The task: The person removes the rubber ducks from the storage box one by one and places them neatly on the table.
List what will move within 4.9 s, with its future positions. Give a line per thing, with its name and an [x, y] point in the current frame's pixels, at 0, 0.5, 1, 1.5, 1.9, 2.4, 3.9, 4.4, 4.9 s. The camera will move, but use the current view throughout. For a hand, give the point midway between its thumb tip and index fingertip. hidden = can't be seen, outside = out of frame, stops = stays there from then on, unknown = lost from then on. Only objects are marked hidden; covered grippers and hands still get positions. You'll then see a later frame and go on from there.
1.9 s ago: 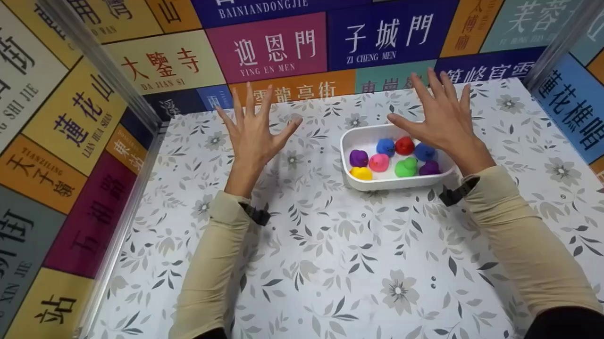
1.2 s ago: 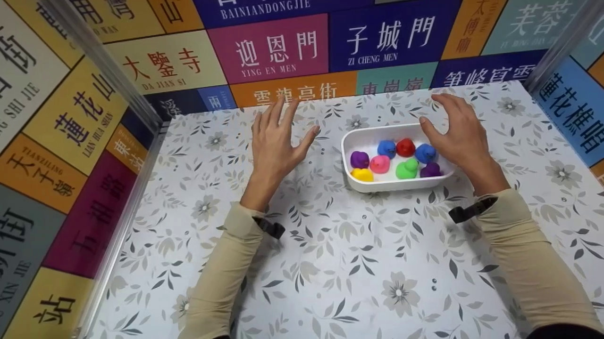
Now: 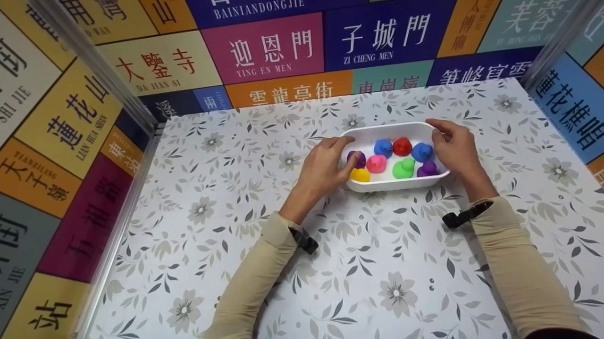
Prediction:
yellow rubber duck: [361, 175] [361, 175] [361, 175] [368, 176] [367, 176] [367, 175] [318, 149] [322, 157] [326, 159]
left hand: [361, 144] [366, 156] [365, 165] [370, 169] [370, 167] [370, 167] [327, 145] [331, 156] [336, 156]

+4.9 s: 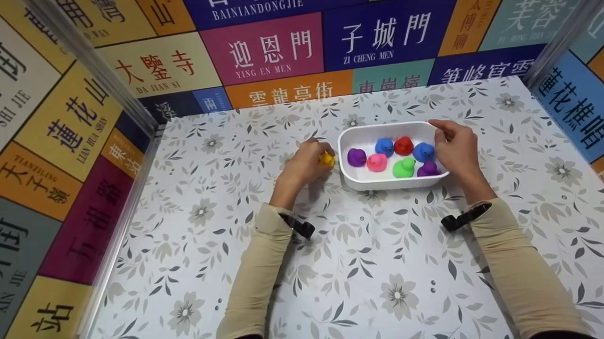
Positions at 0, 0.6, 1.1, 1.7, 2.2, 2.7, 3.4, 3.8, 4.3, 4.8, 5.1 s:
purple rubber duck: [357, 157] [357, 157] [357, 157] [357, 157] [360, 157] [360, 159] [359, 146] [351, 136] [334, 138] [317, 146] [307, 152]
left hand: [336, 157] [337, 157] [338, 145] [368, 144] [368, 150] [367, 154] [371, 141] [363, 134] [347, 133] [328, 141] [320, 147]

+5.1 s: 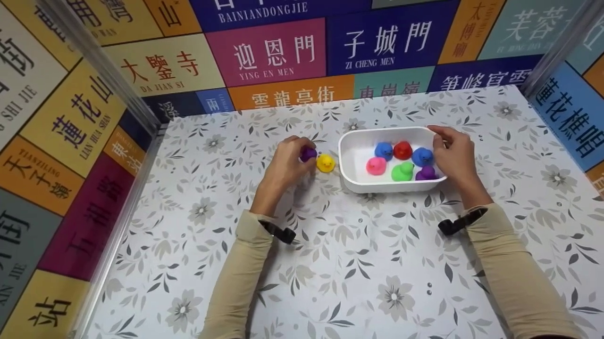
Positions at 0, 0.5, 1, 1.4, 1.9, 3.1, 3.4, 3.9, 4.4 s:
left hand: [321, 150] [317, 155] [317, 158] [318, 159] [324, 151] [373, 156] [382, 159] [386, 160] [380, 162]

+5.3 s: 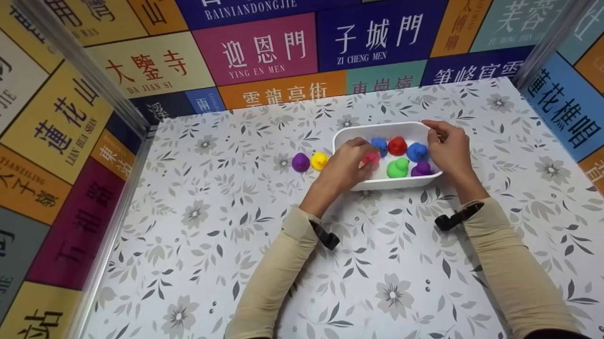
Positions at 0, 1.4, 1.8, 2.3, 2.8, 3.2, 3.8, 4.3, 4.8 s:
pink rubber duck: [370, 158] [338, 153] [327, 153] [303, 154] [287, 154] [280, 157] [281, 165] stops
left hand: [382, 155] [349, 149] [338, 148] [315, 147] [299, 146] [292, 150] [292, 158] [293, 159] [300, 155]

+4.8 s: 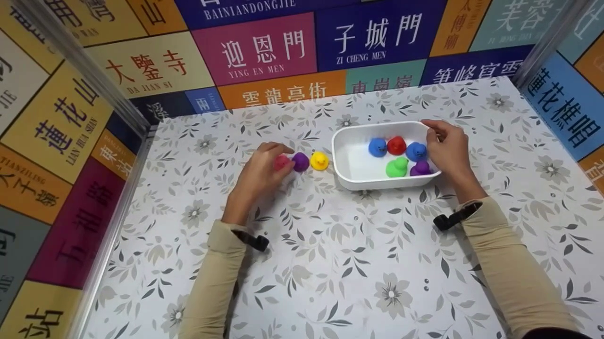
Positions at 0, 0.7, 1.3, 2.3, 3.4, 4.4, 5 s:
blue rubber duck: [377, 147] [377, 147] [377, 147] [382, 150] [382, 148] [351, 149] [325, 150]
left hand: [299, 155] [345, 157] [377, 149] [389, 147] [390, 147] [360, 145] [335, 146]

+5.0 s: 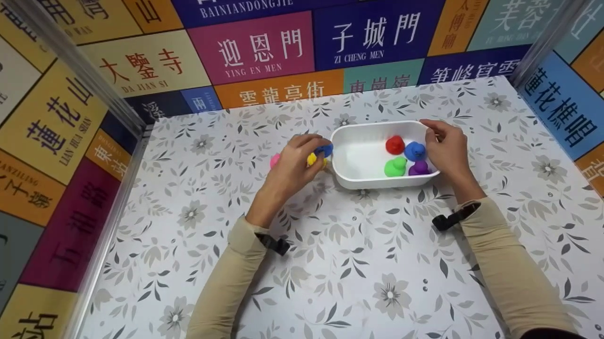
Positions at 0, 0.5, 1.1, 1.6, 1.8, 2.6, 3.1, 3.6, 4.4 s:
blue rubber duck: [324, 150] [290, 151] [262, 156] [259, 164] stops
left hand: [333, 146] [298, 146] [272, 150] [268, 158] [269, 159] [272, 158] [287, 147] [328, 149] [391, 153]

